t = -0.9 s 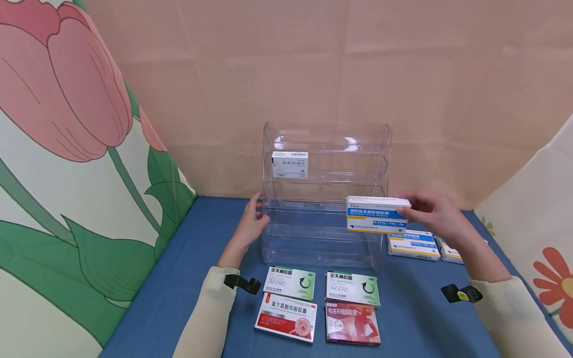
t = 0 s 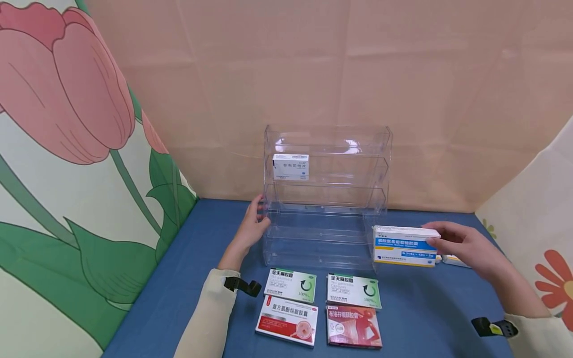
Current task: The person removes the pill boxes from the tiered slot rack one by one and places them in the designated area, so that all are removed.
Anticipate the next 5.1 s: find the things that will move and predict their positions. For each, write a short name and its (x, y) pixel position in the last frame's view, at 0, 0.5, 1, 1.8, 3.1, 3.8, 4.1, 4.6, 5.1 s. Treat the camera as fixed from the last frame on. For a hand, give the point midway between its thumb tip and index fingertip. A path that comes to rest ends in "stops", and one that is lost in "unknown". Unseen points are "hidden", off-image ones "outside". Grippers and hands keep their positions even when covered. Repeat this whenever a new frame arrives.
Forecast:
blue, white and yellow pill box: (406, 247) (420, 255) (425, 265) (425, 280) (416, 279) stops
right hand: (421, 235) (436, 245) (442, 255) (440, 270) (438, 241) (405, 212) (390, 200) (370, 187) (350, 177)

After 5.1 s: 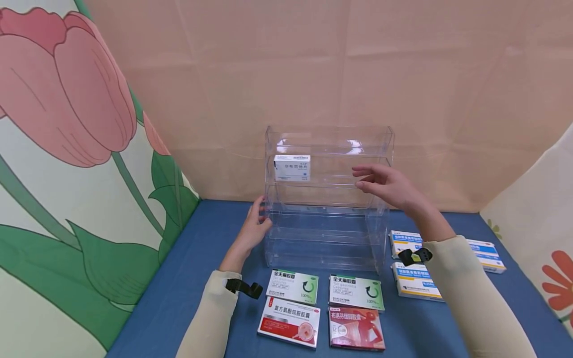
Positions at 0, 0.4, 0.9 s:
right hand: (351, 178) (337, 173) (323, 168)

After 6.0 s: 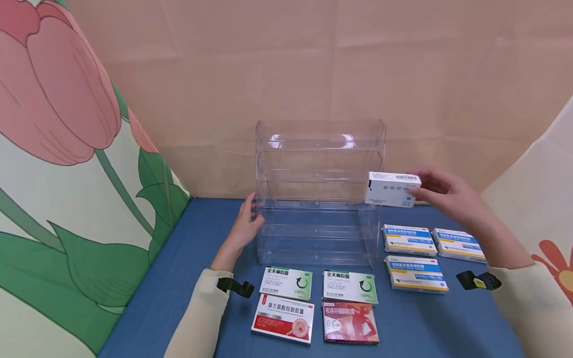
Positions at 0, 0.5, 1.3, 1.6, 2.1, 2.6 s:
small white pill box: (392, 190) (415, 205) (441, 232) (456, 243) (469, 256) hidden
right hand: (404, 183) (427, 199) (454, 227) (466, 237) (478, 249) unknown

